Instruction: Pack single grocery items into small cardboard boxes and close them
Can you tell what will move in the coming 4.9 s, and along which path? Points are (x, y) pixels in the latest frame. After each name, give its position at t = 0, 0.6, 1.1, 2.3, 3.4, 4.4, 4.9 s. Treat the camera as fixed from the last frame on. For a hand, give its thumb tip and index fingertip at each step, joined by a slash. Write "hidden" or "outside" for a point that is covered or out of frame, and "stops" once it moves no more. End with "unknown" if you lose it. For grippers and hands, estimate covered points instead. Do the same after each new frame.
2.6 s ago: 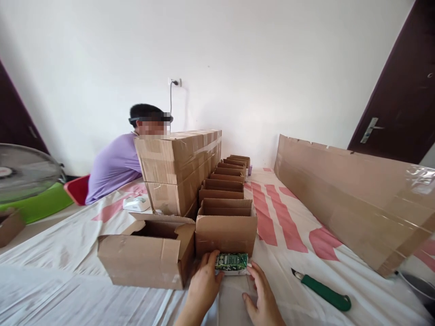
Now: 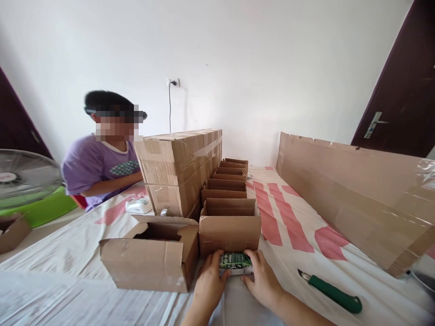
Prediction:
small green and white carton: (235, 263) (233, 256) (231, 247) (225, 237) (221, 236) stops
open empty cardboard box: (230, 227) (230, 222) (230, 216) (228, 210) (225, 209) stops
small cardboard box with loose flaps: (151, 254) (151, 254) (151, 254) (151, 254) (151, 254) (244, 299) (245, 296)
left hand: (222, 273)/(222, 253) (220, 264)/(221, 246) (223, 265)/(220, 245) (224, 262)/(229, 257) (200, 272)/(204, 268) (225, 267)/(226, 269) (221, 273)/(226, 266)
right hand: (248, 277)/(244, 253) (242, 267)/(237, 246) (241, 256)/(235, 239) (235, 245)/(231, 229) (186, 259)/(198, 218) outside/(286, 258) (307, 284)/(298, 263)

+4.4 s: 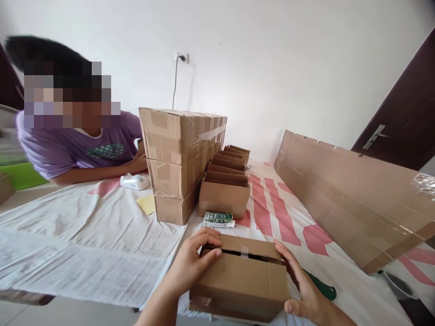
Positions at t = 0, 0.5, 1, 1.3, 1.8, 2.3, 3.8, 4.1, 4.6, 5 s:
green utility knife: (321, 286) (310, 277) (305, 256) (255, 244) (265, 259) (305, 279) (304, 272) stops
left hand: (222, 247)/(221, 250) (216, 253)/(221, 247) (219, 259)/(220, 253) (220, 264)/(220, 253) (221, 263)/(219, 253) (222, 260)/(220, 252) (222, 260)/(220, 252) (221, 259)/(220, 252) stops
right hand: (290, 307)/(277, 247) (293, 272)/(287, 253) (304, 259)/(300, 249) (264, 247)/(249, 236) (278, 261)/(260, 251) (307, 283)/(296, 271) (252, 256)/(247, 264) (266, 244)/(263, 251) (306, 285)/(304, 293) (311, 320)/(305, 317)

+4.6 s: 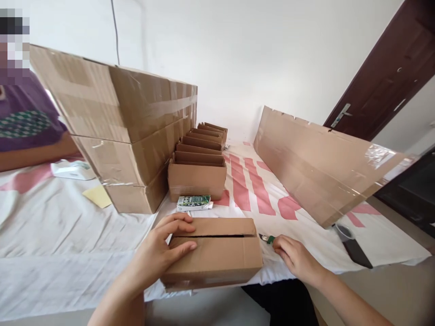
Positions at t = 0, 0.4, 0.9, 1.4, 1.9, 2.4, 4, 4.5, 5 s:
small cardboard box with loose flaps: (212, 252) (211, 250) (214, 254) (214, 255) (214, 260) (215, 258) (221, 262) stops
left hand: (195, 240)/(191, 232) (194, 240)/(191, 232) (192, 235)/(186, 209) (175, 263)/(174, 252) (164, 270)/(187, 278) (199, 295)/(199, 265) (202, 276)/(183, 284) (201, 270)/(193, 280) (201, 267)/(198, 276)
right hand: (278, 248)/(276, 254) (281, 273)/(276, 272) (275, 259)/(269, 250) (264, 250)/(255, 240) (273, 288)/(253, 271) (253, 310)/(249, 271) (232, 265)/(228, 251) (221, 255)/(213, 244) (234, 265)/(221, 248)

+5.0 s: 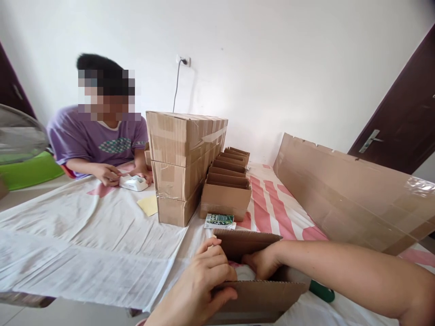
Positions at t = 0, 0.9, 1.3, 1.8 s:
pink wet wipes pack: (242, 271) (243, 270) (249, 258) (294, 241)
left hand: (234, 282)/(233, 290) (237, 285)/(235, 290) (237, 285)/(235, 289) (228, 279)/(229, 279)
right hand: (259, 294)/(244, 272) (254, 294)/(247, 274) (267, 283)/(256, 246) (305, 275)/(300, 220)

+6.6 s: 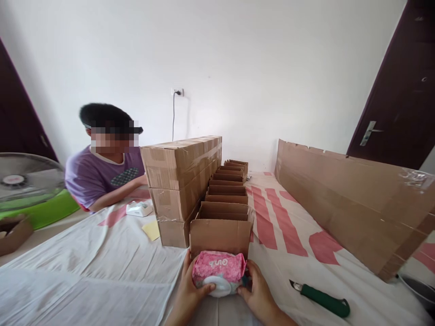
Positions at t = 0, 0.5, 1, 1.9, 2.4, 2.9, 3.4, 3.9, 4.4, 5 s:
green utility knife: (322, 299) (322, 299) (321, 289) (329, 293) stops
pink wet wipes pack: (219, 273) (216, 264) (218, 264) stops
left hand: (212, 280)/(200, 255) (210, 271)/(200, 251) (201, 272)/(189, 259) (253, 309)/(249, 301) (251, 307)/(243, 298) (250, 308)/(246, 301) (250, 303)/(250, 306) (225, 278)/(228, 272) (191, 248)/(190, 247) (192, 243)/(190, 243)
right hand: (243, 291)/(240, 261) (242, 283)/(240, 262) (333, 296)/(325, 289) outside outside outside outside outside/(317, 323) (289, 295)/(286, 281) (242, 254)/(243, 245)

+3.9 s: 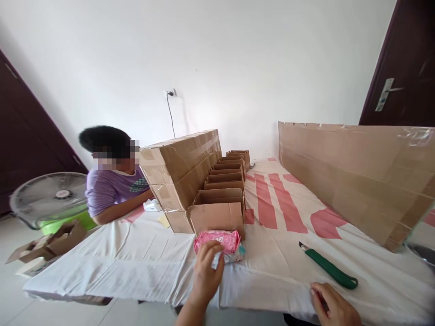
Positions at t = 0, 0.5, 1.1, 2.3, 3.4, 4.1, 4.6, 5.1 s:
pink wet wipes pack: (220, 245) (220, 245) (219, 247) (216, 246) (207, 240) stops
small taped-shut cardboard box: hidden hidden hidden (134, 250) (135, 250) (227, 276) (246, 268) (235, 267)
left hand: (221, 254)/(223, 250) (194, 233)/(195, 232) (194, 229)/(194, 229) (189, 231)/(197, 229) (150, 272)/(150, 268) (157, 275)/(158, 269) (214, 278)/(226, 241) (217, 272)/(227, 242)
right hand: (315, 292)/(312, 290) (285, 267)/(283, 256) (240, 235)/(242, 227) (224, 260)/(231, 232) (155, 268)/(151, 241) (263, 315)/(253, 266) (296, 288)/(282, 253) (321, 268)/(318, 255)

